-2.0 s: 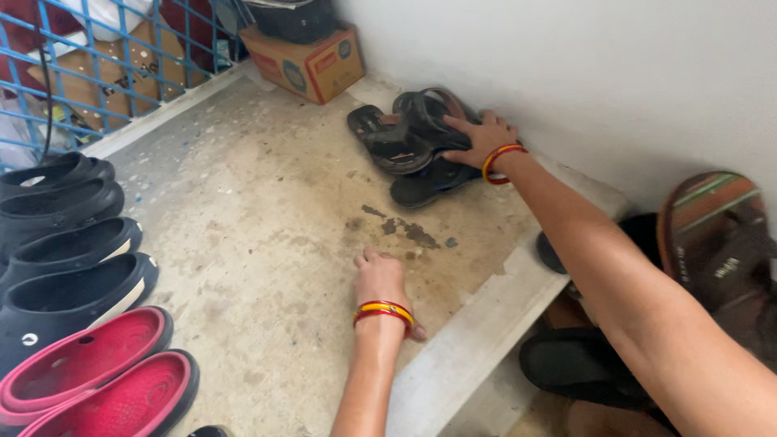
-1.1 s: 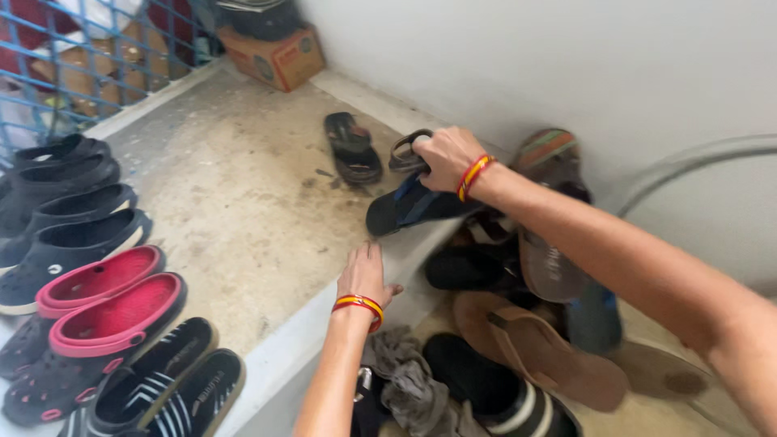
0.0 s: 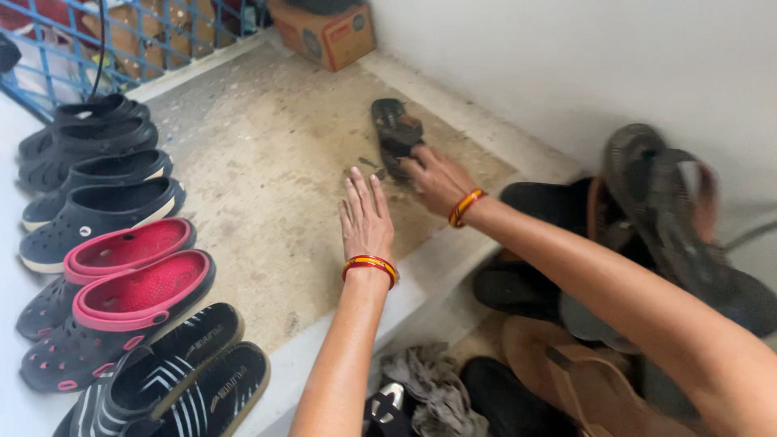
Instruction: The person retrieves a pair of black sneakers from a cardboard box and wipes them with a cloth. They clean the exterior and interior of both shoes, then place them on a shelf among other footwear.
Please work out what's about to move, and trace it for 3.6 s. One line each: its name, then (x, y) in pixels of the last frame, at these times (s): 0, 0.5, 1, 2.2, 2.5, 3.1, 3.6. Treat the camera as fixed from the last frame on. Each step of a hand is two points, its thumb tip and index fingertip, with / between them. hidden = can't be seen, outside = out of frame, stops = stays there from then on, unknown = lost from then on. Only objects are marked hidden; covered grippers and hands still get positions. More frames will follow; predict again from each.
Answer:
black flip-flop with brown-lined strap: (396, 136) (422, 144) (633, 140) hidden hidden (581, 234) (581, 234)
beige patterned cloth: hidden hidden hidden outside (335, 261) (440, 172) (316, 199)
left hand: (375, 224)/(367, 151) (367, 225)/(373, 171) (394, 292)/(395, 219) outside (337, 389)/(303, 328) (330, 283)/(304, 243) (303, 202)/(281, 184)
right hand: (414, 185)/(402, 162) (424, 212)/(412, 160) (583, 273)/(593, 205) (176, 421)/outside (343, 273)/(342, 244) (429, 187)/(423, 164) (339, 226)/(328, 215)

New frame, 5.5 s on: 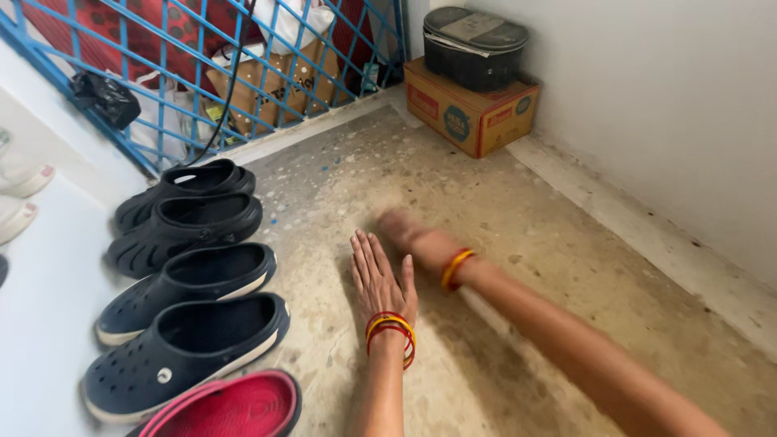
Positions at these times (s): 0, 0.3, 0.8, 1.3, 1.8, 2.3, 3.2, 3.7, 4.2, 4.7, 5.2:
beige patterned cloth: (392, 223) (404, 161) (513, 139) (498, 136) (557, 152) (531, 128) (649, 214) (750, 286) stops
cardboard shoe box: (471, 112) (471, 112) (471, 112) (471, 112) (471, 112) (471, 112) (453, 122) (469, 139) (577, 276) outside outside
black oval lidded container: (475, 47) (475, 47) (475, 47) (475, 47) (475, 47) (475, 47) (475, 47) (498, 57) (704, 150) outside outside
left hand: (408, 256)/(366, 232) (411, 254)/(366, 231) (426, 255)/(382, 225) (444, 246)/(393, 210) (448, 247)/(395, 215) (448, 251)/(395, 218) (447, 254)/(391, 222) (442, 239)/(385, 206) (492, 294)/(420, 254) (595, 399)/(468, 299) unknown
right hand: (419, 226)/(401, 205) (416, 182)/(401, 169) (529, 172)/(507, 149) (525, 174)/(497, 159) (545, 183)/(552, 177) (537, 165)/(536, 146) (465, 138)/(522, 82) (483, 163)/(547, 122) (600, 323)/(734, 246) (712, 408)/outside (763, 409)/outside

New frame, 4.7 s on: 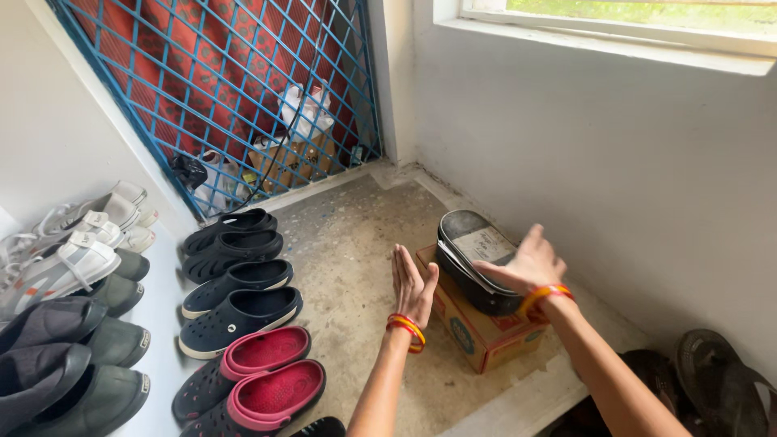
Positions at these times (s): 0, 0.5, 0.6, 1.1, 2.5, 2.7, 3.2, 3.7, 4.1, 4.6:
cardboard shoe box: (483, 325) (483, 325) (483, 325) (483, 325) (483, 325) (483, 325) (483, 325) (482, 281) (490, 300) (486, 302)
black oval lidded container: (481, 257) (505, 259) (532, 268) (593, 272) outside hidden hidden hidden hidden hidden
right hand: (476, 272)/(543, 228) (503, 279)/(559, 219) (534, 275)/(592, 220) (567, 313)/(622, 254) outside outside (523, 342)/(558, 284) (520, 273)/(532, 278) (497, 264)/(506, 249) (475, 314)/(467, 295)

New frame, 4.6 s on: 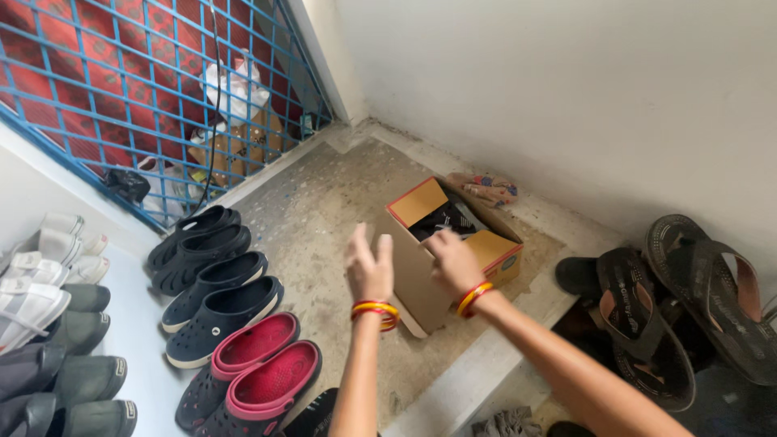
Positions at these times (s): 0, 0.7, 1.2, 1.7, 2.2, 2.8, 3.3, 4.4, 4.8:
cardboard shoe box: (449, 249) (447, 252) (438, 244) (451, 257) (439, 254) (438, 251) (441, 252) (459, 180) (483, 181)
black sneaker with green logo: (437, 223) (437, 223) (434, 234) (479, 197) (589, 230) stops
black sneaker with green logo: (461, 218) (461, 218) (461, 218) (461, 218) (461, 218) (435, 222) (541, 157) (641, 219) (641, 219)
left hand: (384, 241)/(362, 229) (467, 278)/(441, 259) (460, 279)/(423, 247) (471, 282)/(428, 251) (462, 280)/(423, 254) (463, 280)/(422, 251) (465, 280)/(426, 254) (386, 274)/(381, 265) (387, 257)/(389, 251)
right hand: (440, 263)/(428, 246) (521, 246)/(530, 269) (455, 272)/(458, 250) (535, 162)/(534, 164) (582, 200)/(561, 175) (469, 221)/(475, 215) (593, 144)/(598, 136) (508, 174)/(493, 180) (536, 176)/(524, 176)

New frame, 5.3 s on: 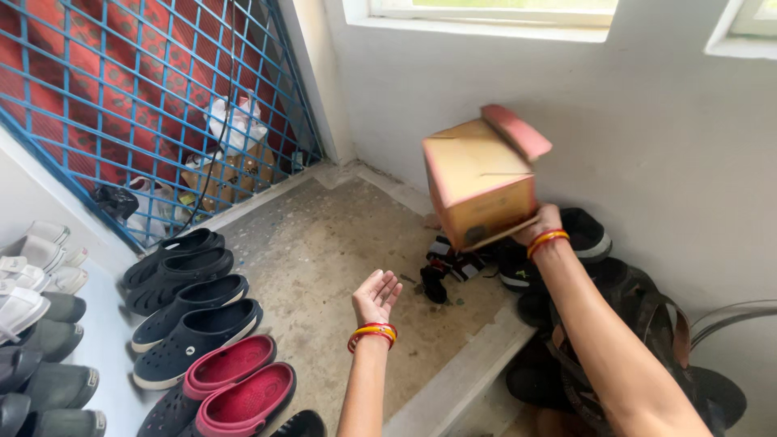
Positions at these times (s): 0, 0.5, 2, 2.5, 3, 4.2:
cardboard shoe box: (482, 182) (473, 184) (401, 251) (417, 240) (421, 258) (349, 249)
left hand: (375, 277)/(381, 273) (380, 275)/(385, 271) (329, 288)/(346, 291) (308, 303)/(325, 307) (320, 303)/(343, 307) (337, 284)/(334, 297)
right hand: (519, 194)/(506, 193) (533, 185)/(522, 181) (414, 301)/(410, 291) (413, 291)/(413, 285) (425, 298)/(425, 293) (380, 316)/(376, 280)

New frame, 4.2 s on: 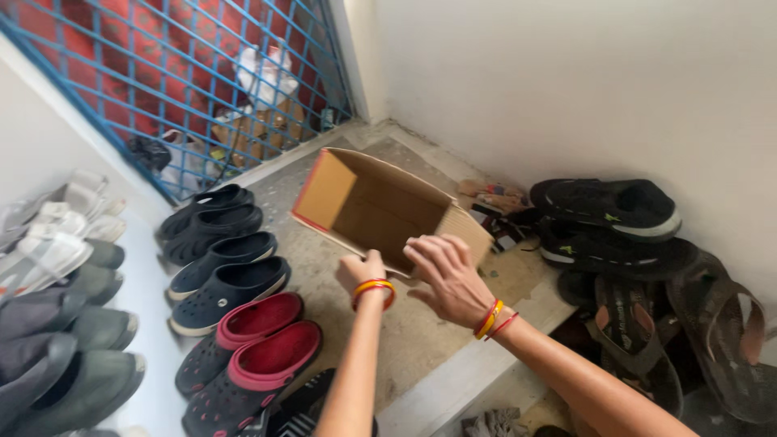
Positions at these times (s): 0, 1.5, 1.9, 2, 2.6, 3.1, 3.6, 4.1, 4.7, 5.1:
cardboard shoe box: (386, 216) (372, 219) (372, 219) (371, 218) (390, 240) (387, 233) stops
black sneaker with green logo: (605, 208) (481, 277) (531, 215) (526, 210) (504, 264) (479, 258) stops
black sock with grey and red bands: (488, 221) (488, 221) (488, 221) (488, 221) (488, 221) (461, 215) (433, 191) (407, 237) (385, 231) (415, 278)
left hand: (371, 252)/(367, 264) (382, 280)/(374, 266) (403, 244)/(393, 222) (398, 250)/(393, 233) (378, 265)/(385, 262) (374, 262)/(358, 243) (375, 264)/(357, 238) stops
right hand: (418, 288)/(417, 250) (500, 312)/(513, 304) (552, 258)/(555, 251) (548, 259)/(558, 255) (523, 285)/(538, 283) (458, 247)/(461, 219) (451, 209)/(445, 196) (414, 241)/(394, 240) (391, 229)/(396, 221) (423, 268)/(420, 273)

